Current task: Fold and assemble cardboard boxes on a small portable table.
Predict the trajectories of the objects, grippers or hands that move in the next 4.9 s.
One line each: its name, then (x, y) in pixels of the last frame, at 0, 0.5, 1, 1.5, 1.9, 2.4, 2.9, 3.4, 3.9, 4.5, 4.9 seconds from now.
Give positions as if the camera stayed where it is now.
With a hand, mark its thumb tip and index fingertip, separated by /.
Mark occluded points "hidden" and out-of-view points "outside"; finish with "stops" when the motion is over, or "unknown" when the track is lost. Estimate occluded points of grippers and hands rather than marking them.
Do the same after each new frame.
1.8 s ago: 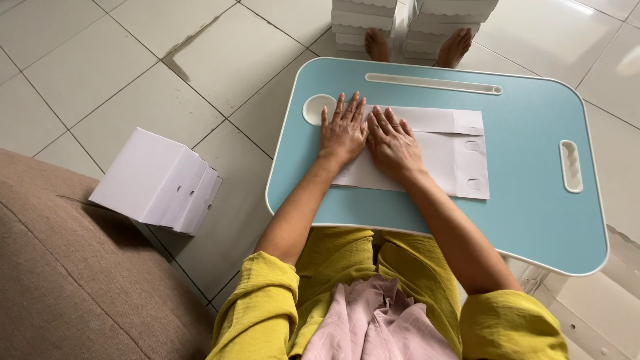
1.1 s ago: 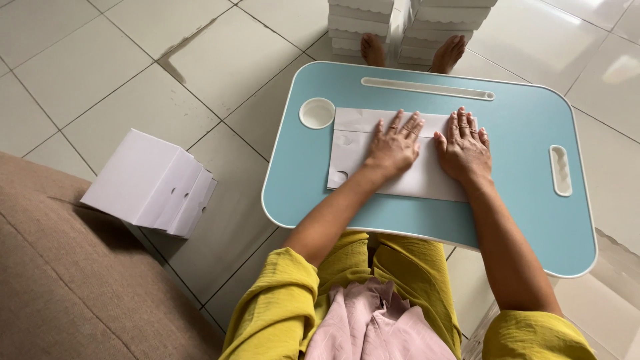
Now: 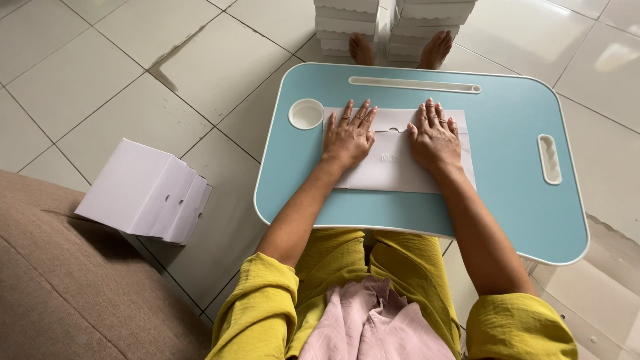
left hand: (369, 133)/(375, 110) (371, 133)/(379, 110) (377, 136)/(382, 114) (353, 132)/(348, 106) (344, 159)/(336, 129) (348, 179)/(350, 127) (354, 140)/(351, 135) (349, 216)/(348, 218) (386, 263)/(390, 211) (342, 234)/(341, 203) (339, 217)/(343, 219)
right hand: (409, 125)/(421, 107) (427, 123)/(438, 106) (400, 132)/(405, 111) (452, 127)/(462, 111) (460, 166)/(476, 133) (445, 174)/(469, 122) (494, 148)/(516, 107) (473, 240)/(468, 220) (405, 233)/(409, 211) (453, 236)/(478, 199) (484, 229)/(502, 198)

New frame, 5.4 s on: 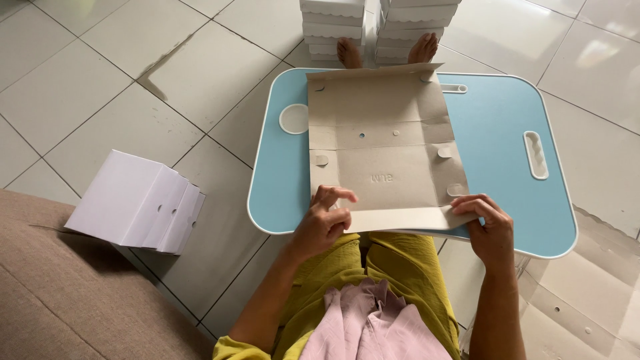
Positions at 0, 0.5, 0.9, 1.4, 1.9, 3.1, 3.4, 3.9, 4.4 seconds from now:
left hand: (348, 217)/(342, 227) (351, 220)/(376, 204) (356, 225)/(372, 214) (376, 244)/(387, 220) (396, 260)/(419, 228) (321, 183)/(329, 160) (382, 201)/(371, 170) (386, 207)/(372, 172) (386, 203)/(375, 161)
right hand: (475, 221)/(456, 215) (466, 227)/(435, 222) (448, 211)/(434, 211) (413, 232)/(412, 217) (484, 193)/(485, 173) (400, 180)/(417, 159) (401, 181)/(417, 159) (409, 178)/(444, 133) (394, 170)/(406, 146)

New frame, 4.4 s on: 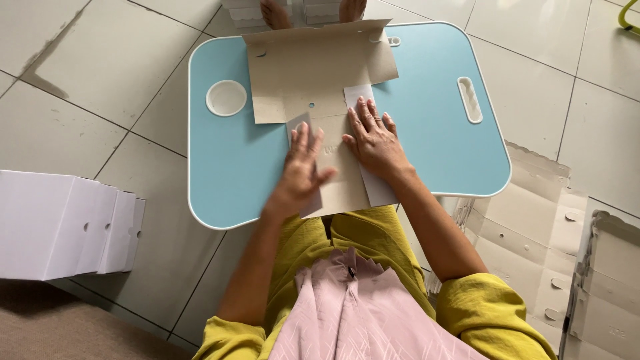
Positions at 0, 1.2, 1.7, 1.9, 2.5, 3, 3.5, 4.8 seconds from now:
white cardboard box with brown interior: (325, 116) (337, 124) (336, 123) (329, 126) (332, 130) (334, 131) (336, 131) (340, 134)
left hand: (338, 173)/(320, 131) (333, 147)/(303, 111) (334, 149)/(304, 109) (317, 115)/(300, 103) (263, 71)/(261, 53) (273, 65)/(264, 13) (294, 58)/(295, 46) (314, 71)/(297, 44)
right hand: (342, 137)/(350, 110) (415, 65)/(410, 57) (365, 65)/(357, 51) (354, 75)/(352, 55) (354, 77)/(352, 62) (356, 78)/(353, 62) (356, 77)/(352, 62) (335, 58)/(344, 36)

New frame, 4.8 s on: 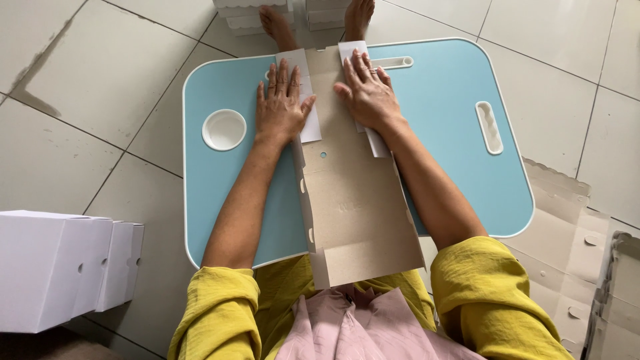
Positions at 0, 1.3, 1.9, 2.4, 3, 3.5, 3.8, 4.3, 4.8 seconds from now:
white cardboard box with brown interior: (342, 162) (339, 170) (334, 166) (333, 164) (331, 170) (334, 166) (330, 163) (326, 157) (325, 155)
left hand: (314, 96)/(295, 66) (348, 305)/(324, 231) (340, 282)/(327, 243) (334, 273)/(332, 268) (308, 243)/(307, 233) (312, 231)/(309, 222) (383, 248)/(379, 223) (370, 242)/(371, 219) (366, 240)/(370, 221)
right hand: (336, 84)/(346, 57) (386, 301)/(399, 229) (393, 269)/(398, 242) (397, 253)/(391, 240) (402, 222)/(402, 221) (392, 218)/(390, 200) (386, 217)/(381, 202) (389, 220)/(390, 198) (377, 223)/(384, 195)

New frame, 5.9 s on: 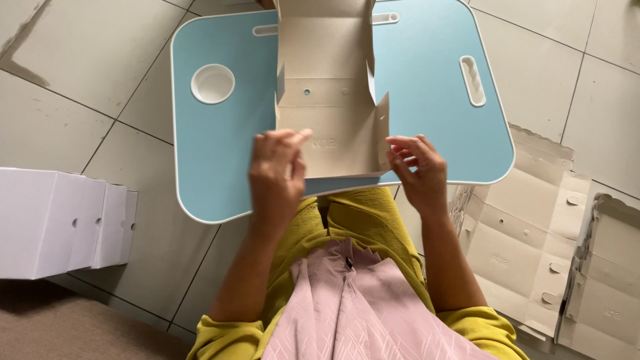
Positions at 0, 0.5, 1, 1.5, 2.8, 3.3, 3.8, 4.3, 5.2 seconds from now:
white cardboard box with brown interior: (326, 95) (333, 96) (337, 92) (345, 90) (342, 94) (333, 84) (325, 85) stops
left hand: (296, 151)/(308, 134) (291, 152)/(299, 143) (303, 158)/(299, 146) (312, 158)/(303, 142) (339, 63)/(339, 69) (368, 70)/(378, 72) (365, 106)/(372, 92) (369, 107)/(373, 91) (378, 116)/(385, 108)
right hand: (387, 152)/(388, 138) (321, 190)/(324, 167) (318, 182)/(316, 160) (344, 171)/(341, 152) (410, 96)/(406, 113) (400, 98)/(403, 120) (389, 103)/(381, 105) (385, 103)/(378, 107) (377, 91)/(378, 95)

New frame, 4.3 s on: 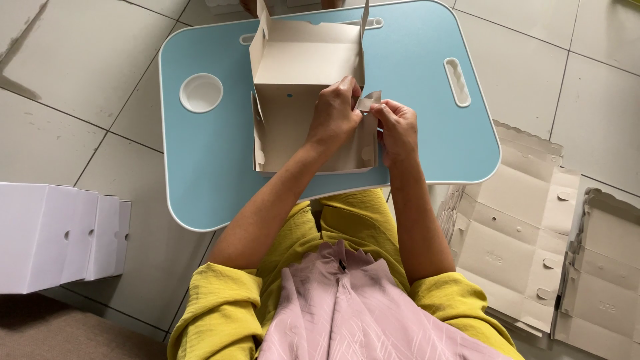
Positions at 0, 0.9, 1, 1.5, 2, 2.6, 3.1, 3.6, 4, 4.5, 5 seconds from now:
white cardboard box with brown interior: (311, 94) (312, 95) (312, 93) (319, 96) (332, 98) (335, 98) (334, 98) (331, 97) (330, 98) (323, 100) (335, 99)
left hand: (356, 113)/(359, 97) (365, 121)/(372, 112) (357, 111)/(365, 95) (271, 112)/(254, 102) (278, 123)/(269, 108) (290, 122)/(271, 111) (287, 121)/(270, 110) (273, 120)/(269, 109) (280, 115)/(274, 105) (247, 92)/(244, 90) (281, 67)/(275, 69)
right hand: (371, 108)/(365, 112) (362, 97)/(364, 100) (367, 99)/(372, 99) (292, 115)/(292, 104) (305, 122)/(300, 113) (304, 126)/(298, 116) (303, 126)/(295, 114) (300, 127)/(293, 121) (294, 131)/(285, 125) (340, 95)/(327, 77) (381, 37)/(371, 43)

